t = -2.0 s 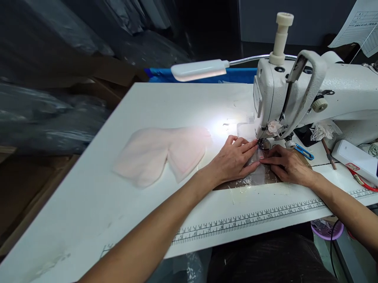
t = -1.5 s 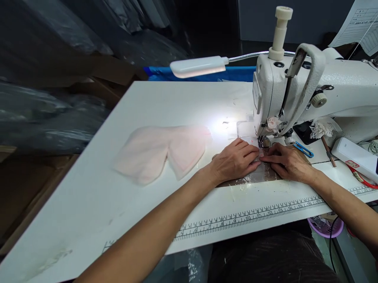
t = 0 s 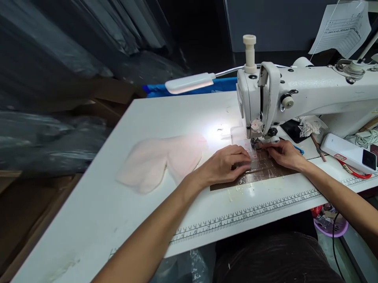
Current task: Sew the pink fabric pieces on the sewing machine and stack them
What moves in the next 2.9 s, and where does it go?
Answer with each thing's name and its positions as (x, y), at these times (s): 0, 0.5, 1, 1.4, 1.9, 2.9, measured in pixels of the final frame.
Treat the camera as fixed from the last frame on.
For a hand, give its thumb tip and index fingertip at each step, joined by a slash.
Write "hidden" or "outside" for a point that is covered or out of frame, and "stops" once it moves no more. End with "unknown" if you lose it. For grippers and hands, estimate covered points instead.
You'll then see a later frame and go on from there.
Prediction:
sheer pink fabric piece: (250, 154) (250, 152) (249, 154) (248, 150) (244, 146) (243, 137)
left hand: (249, 164)/(250, 164) (249, 159)/(250, 163) (252, 163)/(253, 167) (253, 163)/(253, 166) (250, 164)/(252, 160) (251, 162)/(250, 149)
right hand: (269, 148)/(259, 149) (266, 150)/(260, 153) (262, 157)/(253, 155) (262, 159)/(253, 157) (260, 158)/(252, 152) (265, 145)/(266, 153)

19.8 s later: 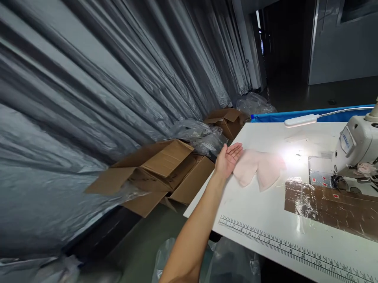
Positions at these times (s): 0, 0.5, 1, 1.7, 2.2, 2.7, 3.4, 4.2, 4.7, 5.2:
sheer pink fabric piece: hidden hidden hidden hidden (330, 234) (315, 210) (331, 216) (331, 209) (328, 211) (331, 213)
left hand: (226, 140)/(238, 145) (245, 154)/(242, 153) (247, 154)/(245, 159) (245, 151)/(244, 144) (333, 233)/(342, 226) (276, 175)/(278, 173) (250, 154)/(251, 152) (310, 132)/(307, 134) (301, 141)/(298, 136) (306, 150)/(305, 141)

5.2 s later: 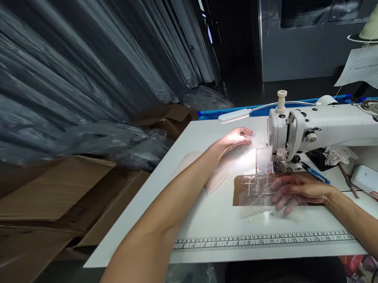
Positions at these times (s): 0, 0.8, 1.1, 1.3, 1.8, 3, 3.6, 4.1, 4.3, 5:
sheer pink fabric piece: (269, 198) (268, 196) (283, 222) (284, 245) (270, 188) (271, 189) (278, 189) (278, 175) (268, 184) (263, 185)
left hand: (253, 144)/(252, 136) (257, 146)/(255, 143) (275, 222)/(282, 196) (275, 244)/(267, 243) (258, 182)/(252, 171) (255, 183)/(251, 170) (261, 179)/(264, 173) unknown
right hand: (279, 191)/(274, 191) (282, 197)/(272, 190) (295, 241)/(275, 234) (305, 254)/(283, 253) (281, 188)/(278, 183) (281, 173)/(291, 175) (288, 177)/(293, 176) (276, 183)/(281, 188) (263, 183)/(265, 189) (278, 181)/(270, 175)

